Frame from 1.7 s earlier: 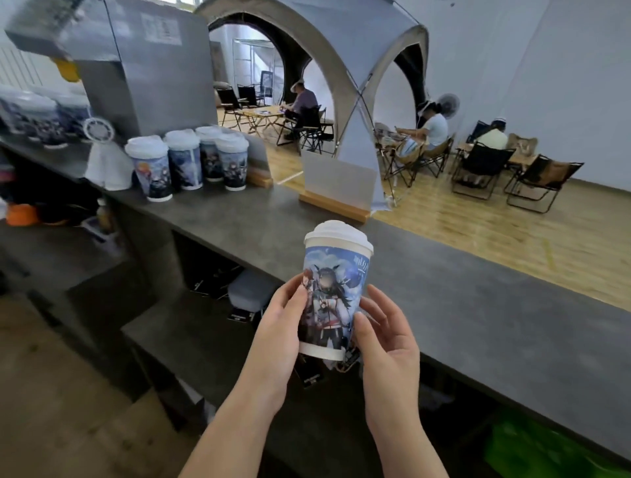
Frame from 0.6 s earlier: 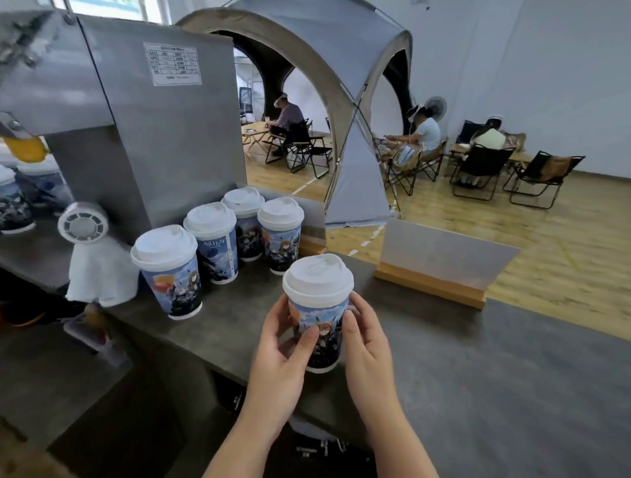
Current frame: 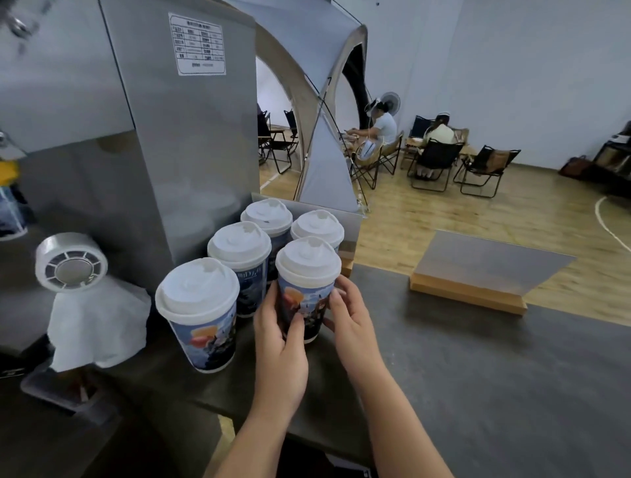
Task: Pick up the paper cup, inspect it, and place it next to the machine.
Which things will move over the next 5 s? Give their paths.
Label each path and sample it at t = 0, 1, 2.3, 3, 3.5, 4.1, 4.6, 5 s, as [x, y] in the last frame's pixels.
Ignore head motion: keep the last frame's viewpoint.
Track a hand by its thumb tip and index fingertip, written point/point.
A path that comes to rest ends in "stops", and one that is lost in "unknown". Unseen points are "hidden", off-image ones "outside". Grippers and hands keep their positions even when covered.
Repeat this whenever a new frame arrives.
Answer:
left hand: [296, 313]/[278, 278] [304, 339]/[292, 314] outside outside outside outside outside outside
right hand: [331, 292]/[325, 274] [357, 306]/[351, 289] unknown

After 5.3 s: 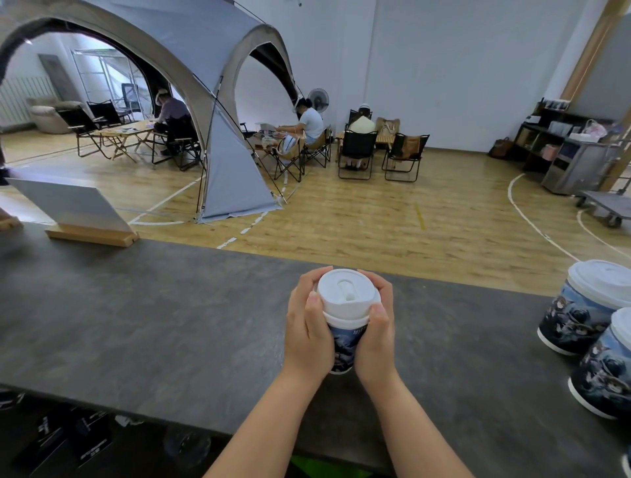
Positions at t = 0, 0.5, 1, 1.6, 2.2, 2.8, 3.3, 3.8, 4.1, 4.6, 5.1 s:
blue printed paper cup with white lid: [344, 320] [337, 334] [329, 333] [329, 337] [325, 343] [329, 340] [331, 332] [347, 326] [356, 321] [371, 327] [326, 339]
left hand: [315, 289]/[334, 272] [295, 280]/[323, 281] [311, 296]/[320, 282] [324, 310]/[313, 283] [295, 315]/[299, 285] [296, 316]/[307, 287] [301, 326]/[306, 299] [325, 338]/[314, 304] [341, 341]/[326, 300] [359, 334]/[340, 304] [318, 347]/[297, 318]
right hand: [369, 293]/[358, 275] [369, 300]/[362, 289] [357, 303]/[341, 288] [353, 313]/[343, 290] [360, 313]/[345, 298] [357, 322]/[346, 289] [335, 336]/[348, 297] [371, 312]/[343, 320] [379, 308]/[361, 316] [382, 321]/[357, 317] [352, 328]/[343, 314]

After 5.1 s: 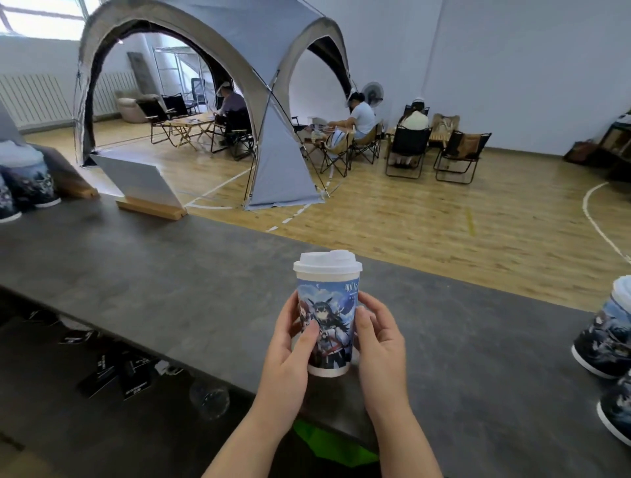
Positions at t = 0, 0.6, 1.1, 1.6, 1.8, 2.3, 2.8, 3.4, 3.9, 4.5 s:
blue printed paper cup with white lid: [328, 313] [3, 297] outside outside outside outside outside outside hidden hidden
left hand: [322, 322]/[307, 294] [34, 288]/[54, 265] outside outside outside outside outside outside [13, 248]/[10, 235] outside
right hand: [357, 310]/[351, 295] [46, 300]/[93, 272] outside/[21, 236] [23, 218]/[17, 200] [3, 213]/[1, 199] outside outside outside [35, 269]/[41, 252] outside

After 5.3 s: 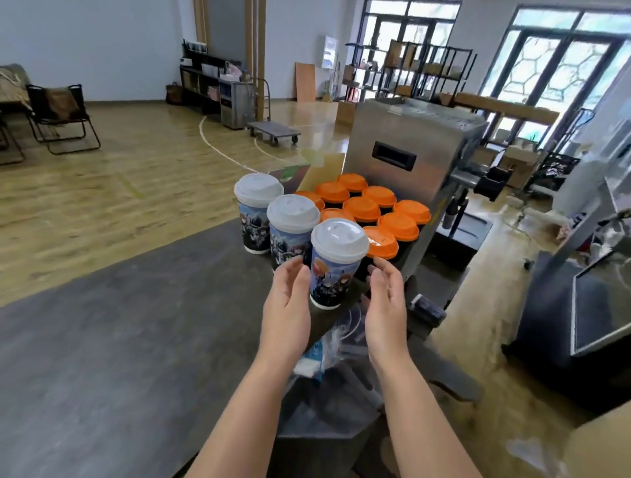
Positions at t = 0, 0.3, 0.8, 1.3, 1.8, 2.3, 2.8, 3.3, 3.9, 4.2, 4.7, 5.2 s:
blue printed paper cup with white lid: [336, 263] [337, 268] [215, 295] [202, 307] [200, 308] [200, 312] [214, 316] [218, 315] [222, 317] [228, 315] [226, 314] [208, 322]
left hand: [302, 268]/[305, 255] [321, 256]/[319, 242] [177, 283]/[191, 265] [145, 291]/[158, 259] [147, 293]/[158, 264] [148, 291]/[158, 262] [169, 282]/[183, 264] [181, 293]/[184, 264] [164, 285]/[178, 292] [174, 286]/[190, 268] [193, 297]/[187, 270] [192, 351]/[178, 323]
right hand: [376, 269]/[373, 257] [368, 257]/[357, 248] [250, 268]/[229, 246] [235, 260]/[201, 252] [223, 261]/[189, 254] [228, 268]/[198, 263] [233, 273]/[202, 251] [245, 273]/[210, 258] [247, 274]/[230, 270] [246, 277]/[222, 258] [251, 270]/[213, 265] [227, 339]/[205, 302]

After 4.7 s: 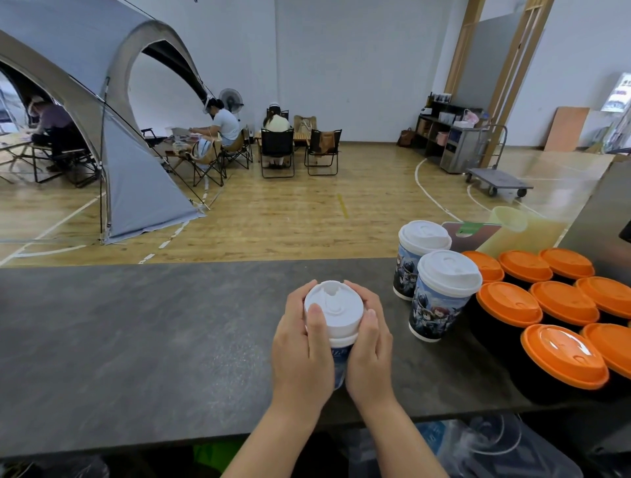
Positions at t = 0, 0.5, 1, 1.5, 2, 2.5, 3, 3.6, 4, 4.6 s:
blue printed paper cup with white lid: [334, 333] [323, 333] [115, 409] outside outside outside outside outside outside hidden
left hand: [311, 305]/[321, 282] [300, 348]/[303, 321] [61, 424]/[86, 387] outside outside outside outside outside outside outside
right hand: [368, 307]/[342, 288] [326, 355]/[329, 315] [130, 400]/[127, 391] outside outside outside outside outside outside outside

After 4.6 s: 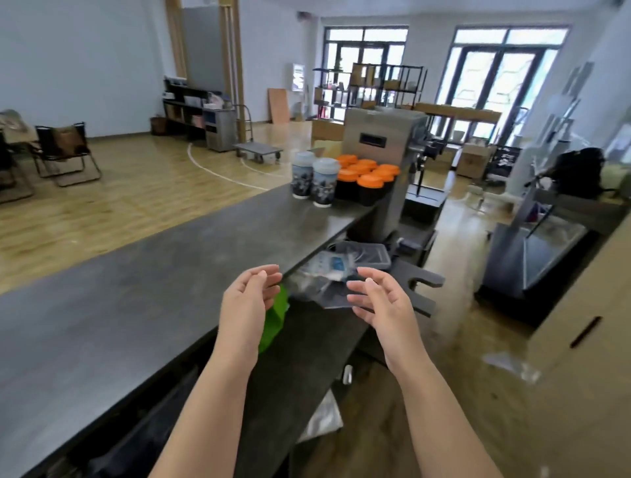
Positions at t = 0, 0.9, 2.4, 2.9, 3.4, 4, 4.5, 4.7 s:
blue printed paper cup with white lid: [324, 182] [324, 182] hidden hidden hidden [313, 199] stops
left hand: [257, 276]/[279, 269] [315, 190]/[318, 187] unknown
right hand: [368, 281]/[355, 272] [386, 207]/[379, 204] unknown

